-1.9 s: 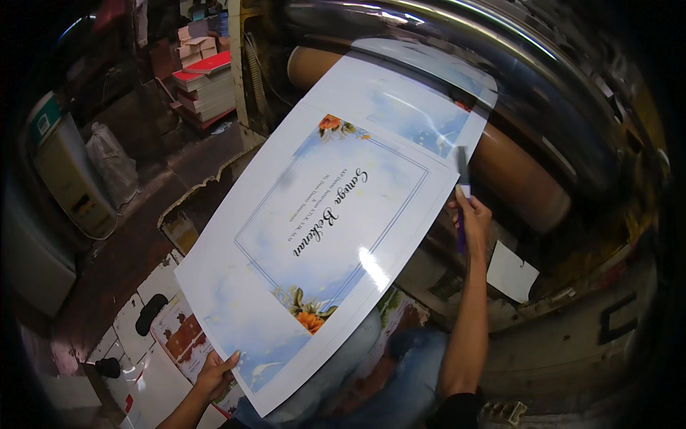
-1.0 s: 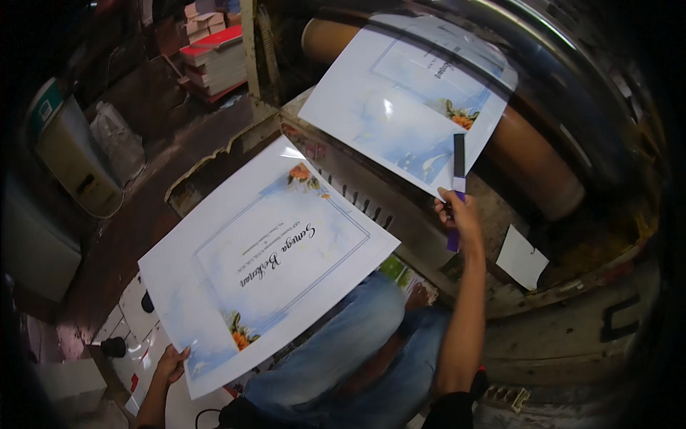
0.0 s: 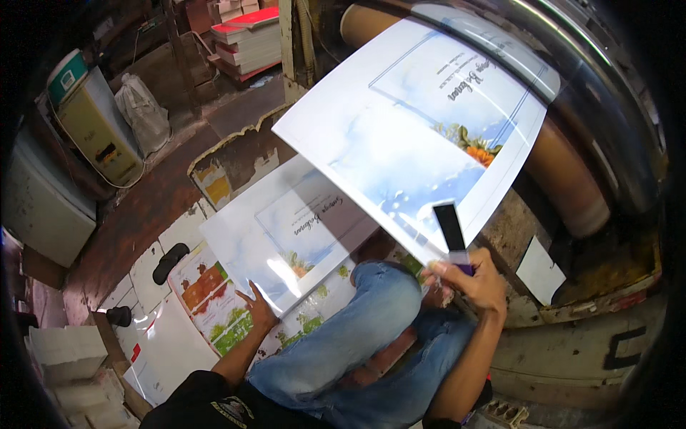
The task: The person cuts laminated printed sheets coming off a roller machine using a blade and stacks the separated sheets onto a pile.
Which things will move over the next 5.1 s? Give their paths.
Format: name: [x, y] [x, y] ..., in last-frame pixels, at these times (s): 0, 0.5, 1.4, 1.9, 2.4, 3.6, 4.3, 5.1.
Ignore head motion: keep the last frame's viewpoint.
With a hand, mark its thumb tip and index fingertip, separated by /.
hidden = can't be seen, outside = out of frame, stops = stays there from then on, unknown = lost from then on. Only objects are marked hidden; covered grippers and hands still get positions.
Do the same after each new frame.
purple-handled knife: [459, 255] [413, 299] [510, 188] [504, 172] [526, 176] [436, 221] [433, 298] [528, 196]
laminated floral printed sheet: [418, 129] [412, 147] [376, 175] [352, 193] [341, 212] [281, 235] [400, 336] [400, 336]
laminated floral printed sheet: hidden hidden [485, 73] [465, 75] [465, 85] [391, 118] [481, 191] [370, 166]
left hand: [282, 318]/[247, 284] [353, 235]/[358, 226] [297, 282]/[297, 281] [273, 306]/[275, 299] [254, 328]/[258, 318] [239, 286]/[226, 284] [342, 219]/[352, 206] [281, 272]/[273, 289]
right hand: [436, 265]/[429, 274] [410, 312]/[401, 304] [514, 184]/[504, 187] [505, 168]/[498, 173] [501, 166]/[500, 169] [408, 238]/[406, 248] [437, 327]/[429, 328] [536, 188]/[526, 188]

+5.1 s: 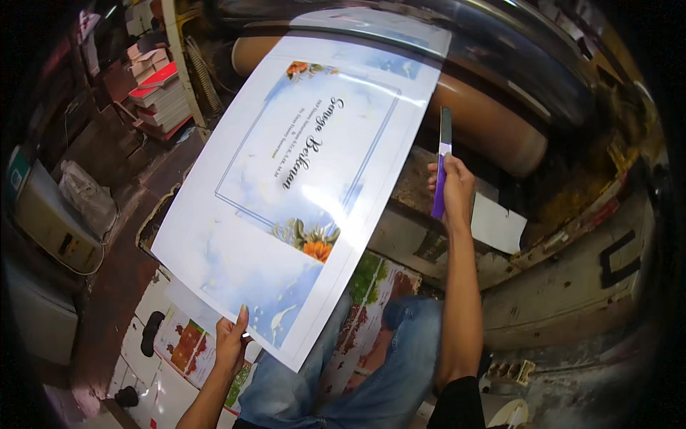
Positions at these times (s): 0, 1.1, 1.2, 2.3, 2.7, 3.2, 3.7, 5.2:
purple-handled knife: [443, 163] [424, 138] [424, 134] [354, 221] [360, 299] outside outside [393, 204]
laminated floral printed sheet: [289, 188] [297, 221] [294, 222] [244, 278] [247, 307] [171, 380] [113, 415] hidden
laminated floral printed sheet: [370, 56] [364, 68] [361, 67] [306, 161] [308, 216] [134, 421] [104, 381] [227, 295]
left hand: [241, 307]/[241, 324] [256, 349]/[262, 348] [256, 350]/[263, 350] [219, 334]/[218, 331] [233, 362]/[211, 356] outside/[164, 415] [133, 427]/[133, 411] [187, 405]/[186, 392]
right hand: [447, 154]/[439, 157] [436, 137]/[421, 122] [437, 134]/[421, 118] [350, 230]/[349, 224] [362, 312]/[358, 306] outside outside [385, 212]/[388, 193]

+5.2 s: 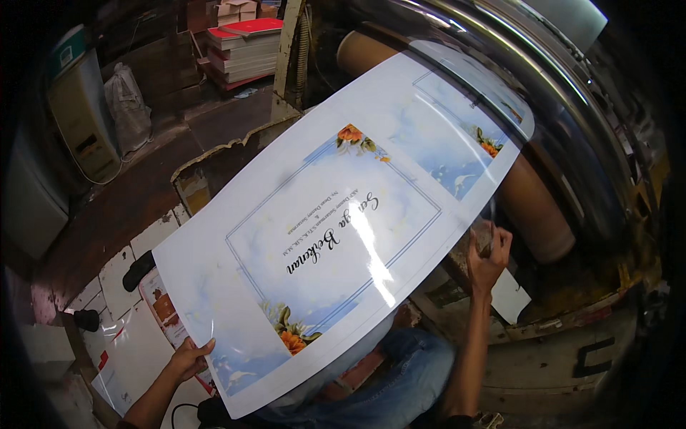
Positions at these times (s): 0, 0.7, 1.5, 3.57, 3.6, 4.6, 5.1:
purple-handled knife: [489, 227] [444, 215] [388, 281] [518, 142] [515, 141] [456, 209] [451, 234]
laminated floral printed sheet: [305, 252] [264, 262] [266, 247] hidden hidden hidden hidden
laminated floral printed sheet: [439, 118] [430, 146] [353, 171] [438, 102] [435, 107] [282, 252] [317, 231]
laminated floral printed sheet: hidden hidden hidden [473, 74] [472, 77] [447, 138] [441, 153]
left hand: [213, 344]/[214, 331] [196, 317]/[196, 312] [237, 264]/[217, 253] [307, 223]/[300, 219] [304, 228]/[297, 225] [210, 298]/[207, 291] [244, 273]/[241, 274]
right hand: [481, 231]/[489, 219] [439, 217]/[439, 209] [371, 281]/[376, 267] [506, 140]/[509, 140] [509, 140]/[513, 137] [460, 213]/[457, 205] [449, 237]/[449, 229]

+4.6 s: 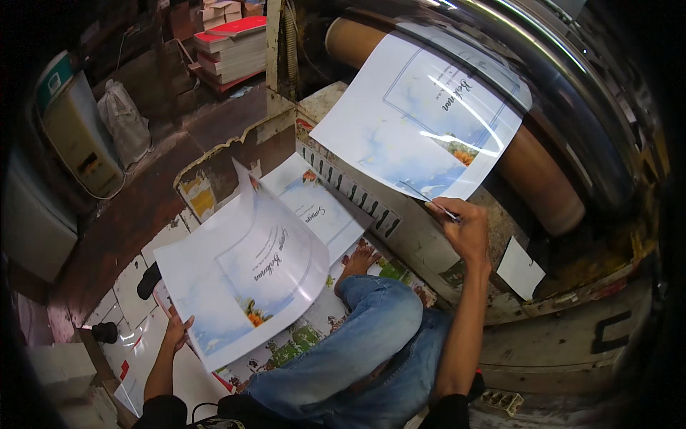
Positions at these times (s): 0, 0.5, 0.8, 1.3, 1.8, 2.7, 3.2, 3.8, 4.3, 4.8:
purple-handled knife: [437, 206] [431, 239] [413, 251] [304, 261] [320, 308] [447, 219] [458, 202] [437, 226] [422, 239] [395, 268]
laminated floral printed sheet: [241, 273] [279, 244] [283, 246] [278, 250] hidden hidden hidden hidden hidden hidden
laminated floral printed sheet: [418, 118] [411, 139] [395, 164] [357, 160] [297, 157] [311, 227] [294, 246] [269, 249] [280, 239] [271, 249]
laminated floral printed sheet: hidden hidden hidden hidden hidden [415, 110] [416, 127] [416, 143] [412, 152] [393, 165]
left hand: [193, 317]/[191, 310] [226, 286]/[224, 287] [253, 301]/[222, 281] [271, 274]/[268, 254] [228, 223]/[235, 218] [240, 303]/[236, 288] [222, 319]/[214, 307] [215, 297]/[210, 291] [241, 283]/[221, 280] [295, 262]/[291, 251]
right hand: [443, 210]/[439, 200] [429, 243]/[429, 233] [409, 255]/[408, 249] [324, 268]/[320, 258] [317, 318]/[315, 300] [447, 204]/[444, 204] [459, 206]/[456, 186] [439, 227]/[436, 214] [422, 241]/[420, 234] [390, 280]/[391, 272]

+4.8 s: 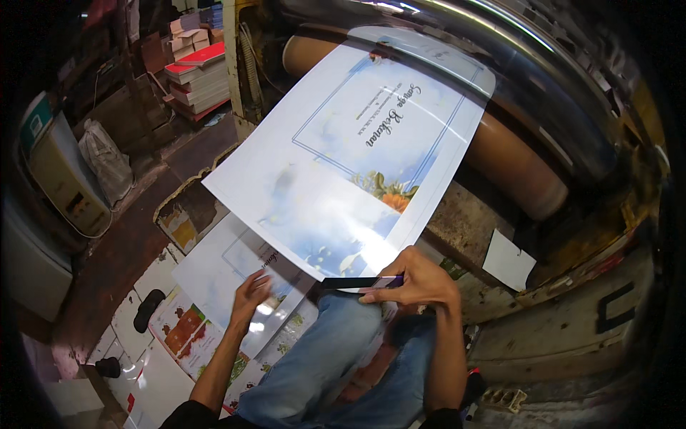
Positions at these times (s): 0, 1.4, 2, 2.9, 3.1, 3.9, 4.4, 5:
purple-handled knife: [375, 282] [473, 183] [482, 173] [462, 207] [464, 217] [454, 285] [542, 175] [532, 140]
laminated floral printed sheet: [354, 156] [317, 223] [305, 247] [252, 271] [260, 264] [194, 238] stops
laminated floral printed sheet: hidden [411, 89] [407, 89] [397, 115] [397, 112] [395, 92] [380, 120] [377, 136]
left hand: [267, 285]/[265, 273] [258, 342]/[257, 336] [241, 366]/[238, 354] [212, 343]/[206, 333] [223, 325]/[217, 317] [295, 265]/[301, 235] [303, 258]/[294, 248] [291, 292]/[280, 279]
right hand: [370, 297]/[371, 288] [477, 166]/[470, 170] [465, 152]/[459, 159] [442, 203]/[436, 219] [440, 218]/[434, 235] [428, 314]/[405, 288] [550, 171]/[535, 158] [539, 131]/[527, 132]

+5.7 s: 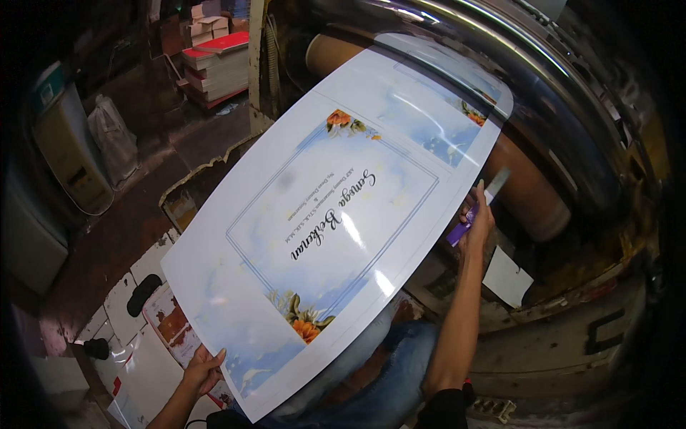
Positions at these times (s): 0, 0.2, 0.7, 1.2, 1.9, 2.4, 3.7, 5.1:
purple-handled knife: [480, 206] [478, 200] [452, 234] [298, 373] [278, 402] [348, 377] [387, 274] [352, 312]
laminated floral printed sheet: [300, 249] [300, 252] [242, 282] [219, 314] [191, 338] [191, 338] hidden hidden
laminated floral printed sheet: [418, 105] [421, 109] [401, 142] [248, 306] [240, 312] [235, 277] [259, 282] [237, 290]
laminated floral printed sheet: hidden hidden hidden hidden hidden hidden [346, 183] [316, 231]
left hand: [222, 351]/[222, 337] [222, 356]/[221, 341] [175, 355]/[174, 344] [188, 350]/[188, 344] [210, 352]/[220, 331] [205, 342]/[206, 330] [211, 355]/[210, 347] [206, 330]/[203, 324]
right hand: [482, 185]/[474, 191] [467, 183]/[466, 189] [430, 222]/[437, 234] [282, 368]/[287, 373] [261, 403]/[266, 398] [359, 371]/[354, 346] [388, 268]/[386, 268] [335, 314]/[335, 319]

